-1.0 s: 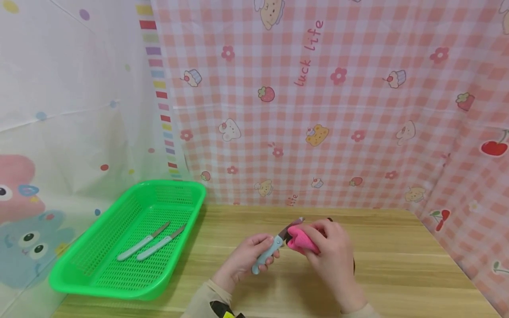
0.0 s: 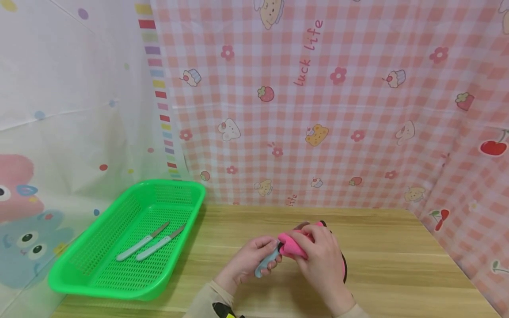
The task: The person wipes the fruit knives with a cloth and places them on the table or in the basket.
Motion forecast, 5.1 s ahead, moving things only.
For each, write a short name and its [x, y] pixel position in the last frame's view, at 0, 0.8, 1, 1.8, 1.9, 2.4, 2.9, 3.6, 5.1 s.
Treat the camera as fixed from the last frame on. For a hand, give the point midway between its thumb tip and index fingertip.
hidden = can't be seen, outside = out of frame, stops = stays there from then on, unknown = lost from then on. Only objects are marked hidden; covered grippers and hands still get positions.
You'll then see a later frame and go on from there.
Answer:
pink cloth with black trim: [297, 246] [308, 239] [314, 236] [329, 230] [329, 229] [319, 234] [300, 243] [295, 247] [325, 231]
right hand: [282, 239] [294, 231] [301, 229] [319, 221] [320, 220] [306, 224] [287, 235] [282, 239] [316, 222]

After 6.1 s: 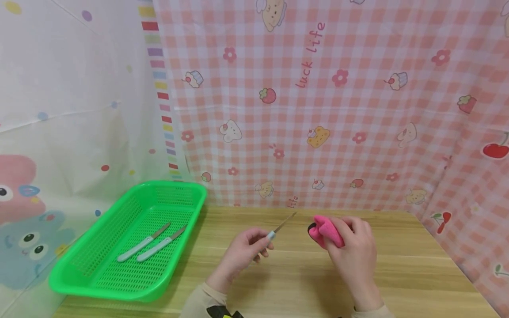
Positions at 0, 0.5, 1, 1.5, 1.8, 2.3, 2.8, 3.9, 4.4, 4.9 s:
fruit knife with light blue handle: [272, 234] [272, 232] [276, 234] [282, 240] [283, 242] [283, 240] [281, 240] [278, 234] [282, 242] [283, 241]
pink cloth with black trim: [328, 232] [324, 234] [311, 241] [301, 246] [302, 246] [315, 239] [325, 234] [307, 242] [299, 247] [303, 244]
right hand: [318, 221] [314, 224] [300, 231] [289, 238] [289, 239] [303, 232] [316, 226] [294, 234] [286, 239] [290, 237]

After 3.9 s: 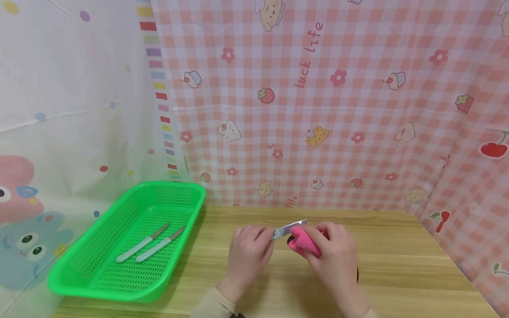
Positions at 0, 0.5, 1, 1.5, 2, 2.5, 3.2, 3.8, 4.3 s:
fruit knife with light blue handle: [277, 234] [281, 241] [282, 241] [280, 241] [278, 239] [275, 235] [275, 235] [283, 243] [283, 242]
pink cloth with black trim: [306, 242] [298, 247] [302, 244] [316, 237] [322, 234] [326, 233] [306, 242] [299, 247] [310, 240]
left hand: [272, 229] [277, 234] [278, 235] [277, 234] [275, 233] [272, 230] [271, 230] [280, 237] [280, 237]
right hand: [293, 234] [285, 239] [289, 236] [306, 230] [313, 226] [319, 225] [293, 234] [286, 239] [300, 233]

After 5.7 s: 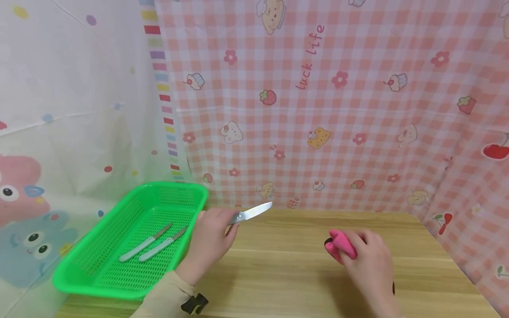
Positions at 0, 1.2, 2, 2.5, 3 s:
fruit knife with light blue handle: [239, 217] [161, 199] [162, 221] [163, 234] [163, 238]
pink cloth with black trim: [343, 246] [360, 254] [352, 254] [340, 248] [332, 248]
left hand: [238, 215] [164, 198] unknown
right hand: [335, 236] [352, 245] [344, 244] [334, 239] [325, 239]

